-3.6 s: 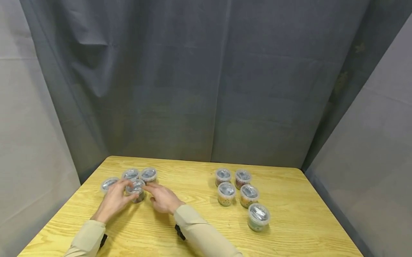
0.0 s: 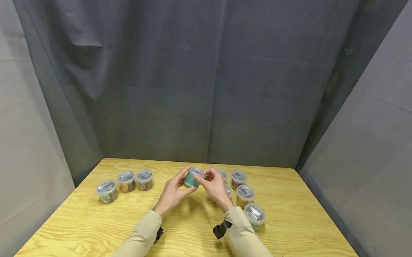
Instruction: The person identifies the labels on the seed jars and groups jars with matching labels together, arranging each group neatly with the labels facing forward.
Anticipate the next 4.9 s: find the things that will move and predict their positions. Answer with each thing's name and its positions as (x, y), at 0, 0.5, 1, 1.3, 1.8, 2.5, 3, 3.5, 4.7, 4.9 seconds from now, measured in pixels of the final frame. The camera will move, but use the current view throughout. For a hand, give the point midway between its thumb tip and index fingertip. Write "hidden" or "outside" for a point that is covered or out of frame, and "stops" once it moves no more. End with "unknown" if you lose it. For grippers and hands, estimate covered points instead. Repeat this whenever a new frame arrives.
seed jar with teal label: (193, 178) (194, 179) (196, 178) (198, 179) (200, 179) (207, 188) (213, 199) (223, 211) (227, 214) (227, 215)
left hand: (200, 175) (201, 175) (201, 175) (203, 176) (205, 177) (212, 179) (217, 191) (225, 206) (228, 215) (228, 214)
right hand: (205, 175) (207, 174) (207, 175) (208, 175) (209, 175) (218, 183) (225, 194) (237, 207) (240, 215) (240, 214)

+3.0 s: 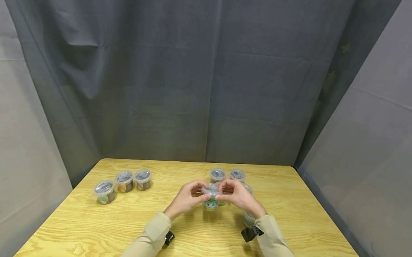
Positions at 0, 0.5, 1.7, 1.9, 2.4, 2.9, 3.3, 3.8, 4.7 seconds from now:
seed jar with teal label: (211, 198) (222, 209) (225, 213) stops
left hand: (215, 190) (223, 204) (227, 213) (227, 213) (224, 205) (201, 191) (179, 182) (160, 179) (152, 180)
right hand: (223, 192) (235, 206) (239, 214) (239, 213) (232, 197) (211, 188) (191, 187) (170, 184) (156, 182)

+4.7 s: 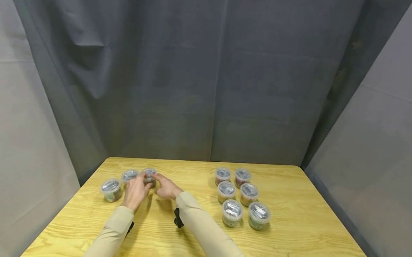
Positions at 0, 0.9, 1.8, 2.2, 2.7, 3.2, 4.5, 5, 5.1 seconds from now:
seed jar with purple label: (150, 178) (155, 178) (174, 175) (181, 172) (187, 171) (192, 173) (198, 173) stops
left hand: (157, 179) (163, 181) (178, 179) (185, 171) (191, 168) (196, 170) (199, 175) stops
right hand: (162, 181) (170, 182) (184, 179) (192, 173) (201, 169) (202, 169) (210, 169) stops

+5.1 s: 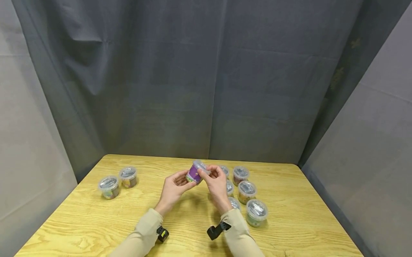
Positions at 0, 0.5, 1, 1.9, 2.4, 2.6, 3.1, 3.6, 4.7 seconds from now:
left hand: (199, 175) (200, 176) (201, 175) (202, 176) (202, 175) (203, 175) (204, 176) (203, 165) (205, 169)

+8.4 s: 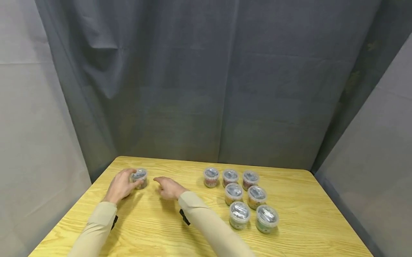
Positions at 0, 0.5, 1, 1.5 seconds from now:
seed jar with orange label: (140, 178) (141, 180) (150, 179) (165, 177)
left hand: (147, 174) (148, 180) (157, 179) (171, 177)
right hand: (164, 182) (158, 184) (166, 181) (177, 174)

